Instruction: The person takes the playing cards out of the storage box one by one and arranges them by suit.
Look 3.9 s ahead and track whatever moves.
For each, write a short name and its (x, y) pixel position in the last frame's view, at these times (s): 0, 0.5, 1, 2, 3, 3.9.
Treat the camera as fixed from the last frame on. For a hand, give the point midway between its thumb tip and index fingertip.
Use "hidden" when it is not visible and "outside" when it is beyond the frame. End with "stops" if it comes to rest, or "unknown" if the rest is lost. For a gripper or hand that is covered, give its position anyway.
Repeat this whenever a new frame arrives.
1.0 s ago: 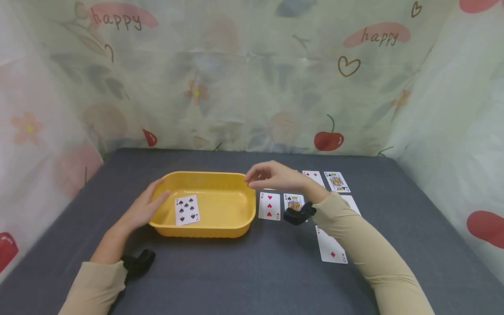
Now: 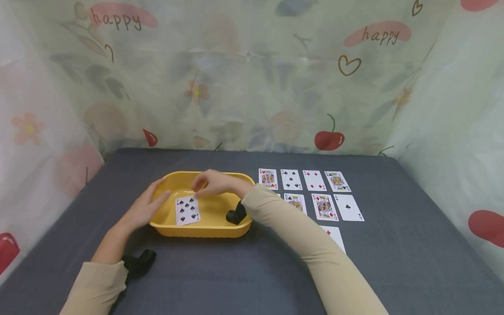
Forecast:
seven of spades playing card: (187, 210) (187, 210) (189, 215) (203, 198) (252, 186) hidden
right hand: (197, 192) (190, 199) (195, 206) (210, 180) (263, 171) unknown

